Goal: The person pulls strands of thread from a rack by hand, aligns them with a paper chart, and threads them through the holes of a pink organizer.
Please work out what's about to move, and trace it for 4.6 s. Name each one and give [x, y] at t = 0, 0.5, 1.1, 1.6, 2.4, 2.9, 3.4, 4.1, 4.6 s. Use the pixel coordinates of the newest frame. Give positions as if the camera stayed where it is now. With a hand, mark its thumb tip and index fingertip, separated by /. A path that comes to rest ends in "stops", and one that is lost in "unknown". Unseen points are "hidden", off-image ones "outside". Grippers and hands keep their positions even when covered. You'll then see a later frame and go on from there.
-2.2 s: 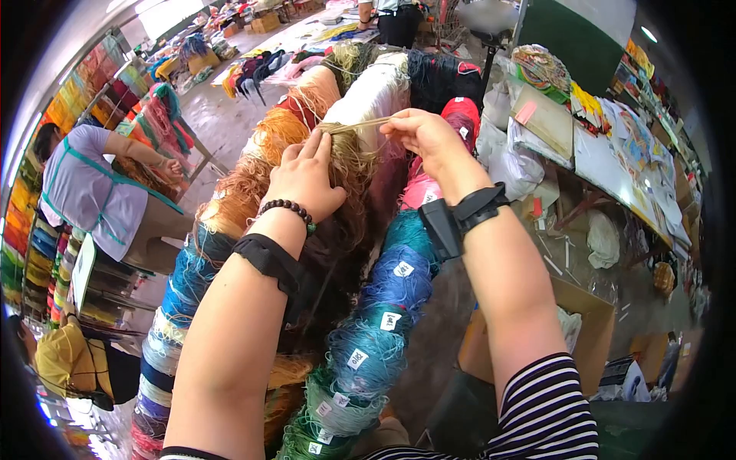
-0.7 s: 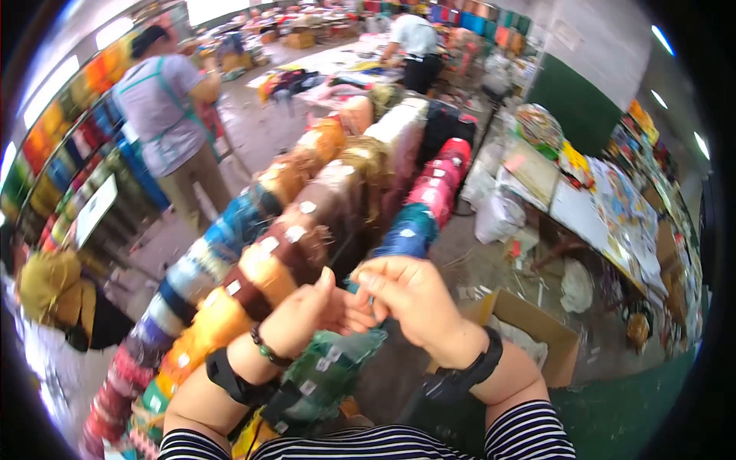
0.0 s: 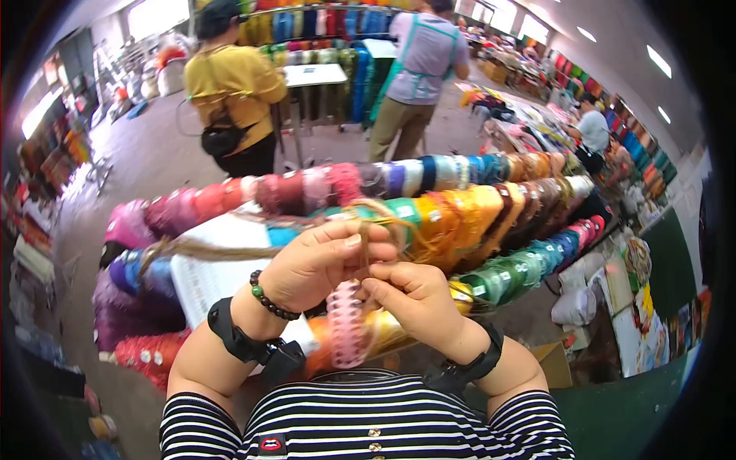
bunch of brown thread strands: [365, 251] [184, 300] [220, 306] [248, 316] [262, 321] [264, 317] [272, 319] [522, 186] [378, 329]
left hand: [356, 239]/[385, 233] [181, 314]/[192, 294] [216, 324]/[226, 294] [246, 337]/[253, 302] [259, 342]/[267, 306] [260, 337]/[268, 303] [264, 326]/[274, 305] [104, 367]/[103, 361] [117, 380]/[116, 364]
right hand: [370, 288]/[362, 279] [197, 310]/[203, 306] [222, 318]/[222, 323] [252, 328]/[248, 327] [268, 333]/[260, 324] [270, 329]/[262, 325] [273, 329]/[273, 328] [651, 81]/[652, 81] [516, 147]/[498, 159]

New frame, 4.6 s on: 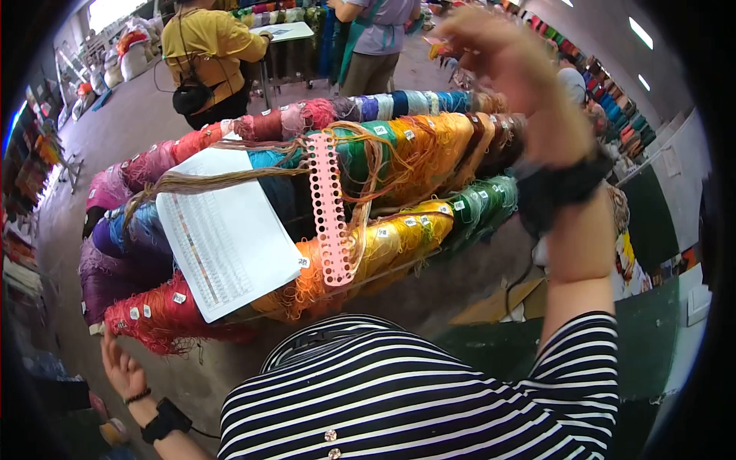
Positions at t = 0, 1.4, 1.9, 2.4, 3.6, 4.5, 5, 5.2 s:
bunch of brown thread strands: [370, 190] [314, 258] [303, 181] [300, 180] [310, 190] [220, 204] stops
single brown thread strand: hidden [216, 282] [227, 243] [237, 217] hidden hidden [344, 235] [540, 140]
left hand: [108, 349]/[106, 332] [291, 263]/[303, 263] [305, 177]/[304, 173] [314, 175]/[305, 164] [322, 184]/[317, 160] [296, 230]/[312, 251] [280, 175]/[269, 201] [317, 67]/[297, 87]
right hand: [469, 20]/[456, 30] [354, 216]/[339, 221] [327, 178]/[326, 187] [323, 170]/[322, 185] [333, 174]/[337, 172] [351, 196]/[328, 155] [470, 190]/[462, 201] [553, 154]/[550, 161]

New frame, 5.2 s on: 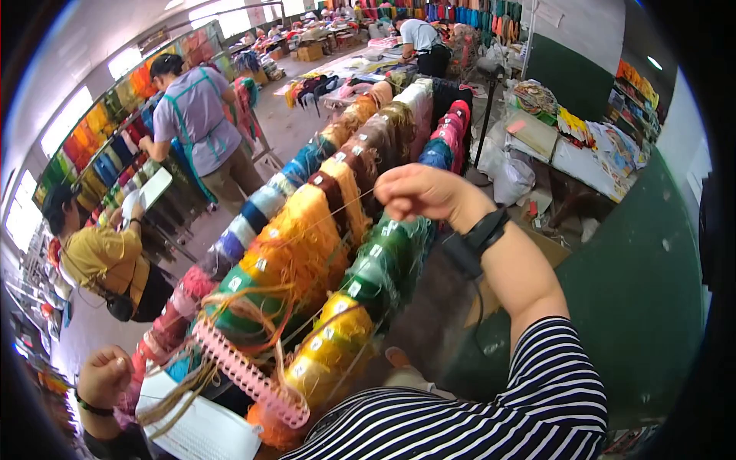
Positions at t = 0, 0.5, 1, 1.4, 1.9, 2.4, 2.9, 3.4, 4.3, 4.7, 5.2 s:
single brown thread strand: [339, 209] [409, 128] [405, 152] hidden hidden hidden hidden hidden hidden hidden hidden
left hand: [118, 356]/[126, 370] [231, 21]/[236, 24] [312, 124]/[305, 130] [251, 194]/[250, 198] [133, 341]/[134, 338] outside outside outside [173, 400]/[173, 390] [187, 361]/[180, 353] [334, 159]/[337, 151]
right hand: [384, 189]/[387, 200] [430, 69]/[424, 71] [410, 115]/[413, 114] [394, 105]/[393, 103] [371, 98]/[369, 97] [314, 282]/[309, 275] [269, 359]/[264, 352] [260, 370]/[259, 363] [364, 211]/[364, 208] [381, 188]/[380, 184] [406, 125]/[402, 124]

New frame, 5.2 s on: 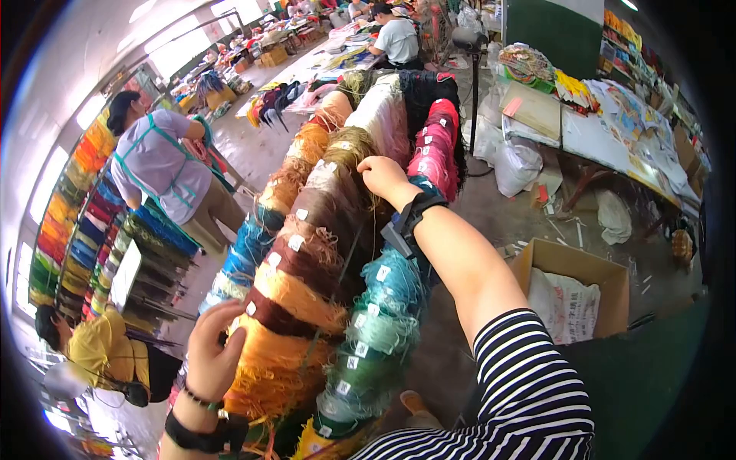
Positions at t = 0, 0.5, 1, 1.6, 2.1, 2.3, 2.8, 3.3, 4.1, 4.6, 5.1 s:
bunch of tan thread strands: hidden hidden hidden hidden hidden hidden hidden [360, 150] [373, 147] [383, 174] [370, 189]
left hand: [239, 332]/[240, 313] [341, 173]/[339, 157] [348, 160]/[346, 152] [351, 157]/[348, 147] [348, 158]/[348, 154] [349, 160]/[351, 155] [348, 160]/[350, 154] [348, 161]/[350, 155] [349, 158]/[349, 154] [364, 175]/[364, 174] [371, 203]/[380, 203]
right hand: [364, 172]/[360, 169] [381, 140]/[384, 136] [370, 158]/[367, 156] [360, 176]/[357, 177] [367, 143]/[367, 142] [366, 142]/[365, 140] [361, 156]/[363, 152] [366, 147]/[363, 150] [392, 141]/[384, 145] [401, 184]/[395, 184] [383, 212]/[381, 218]

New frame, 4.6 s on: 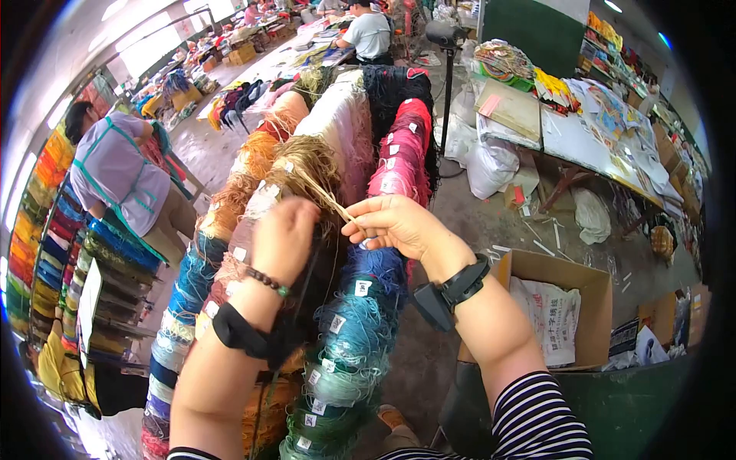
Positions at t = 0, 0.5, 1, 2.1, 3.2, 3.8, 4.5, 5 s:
bunch of tan thread strands: [332, 204] [317, 223] [322, 227] [314, 235] [232, 351] [233, 338] [288, 272] [199, 434]
left hand: [308, 207]/[309, 204] [320, 241]/[332, 238] [319, 244]/[332, 244] [305, 229]/[316, 229] [233, 451]/[240, 453] outside unknown
right hand: [355, 218]/[349, 215] [335, 253]/[333, 259] [338, 251]/[334, 260] [336, 256]/[334, 259] [271, 264]/[272, 268] [292, 222]/[284, 237] [285, 285]/[282, 307] [290, 447]/[290, 451]

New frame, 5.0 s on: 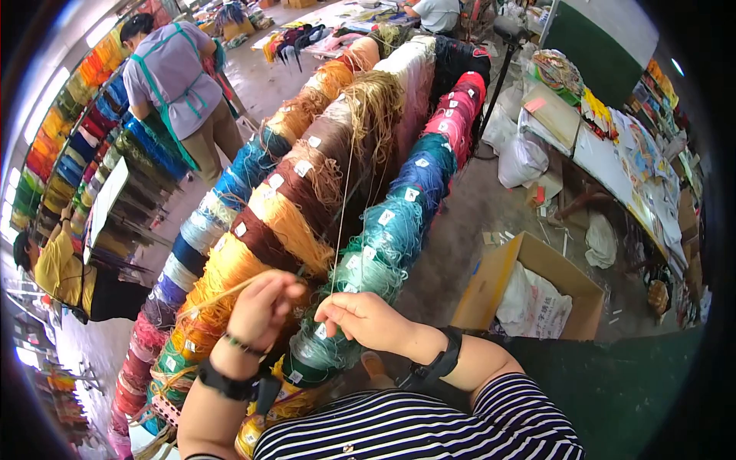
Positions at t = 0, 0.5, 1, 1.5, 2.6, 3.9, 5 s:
bunch of tan thread strands: [230, 292] [247, 317] [367, 129] [389, 128] [357, 239] [207, 373] hidden
left hand: [279, 280]/[288, 280] [80, 338]/[73, 312] [82, 399]/[85, 398] [144, 350]/[148, 349] [360, 178]/[383, 189] unknown
right hand: [326, 312]/[321, 322] [374, 281]/[368, 279] [365, 138]/[367, 133] [405, 142]/[402, 141] [370, 274]/[365, 255] [248, 316]/[238, 296] unknown

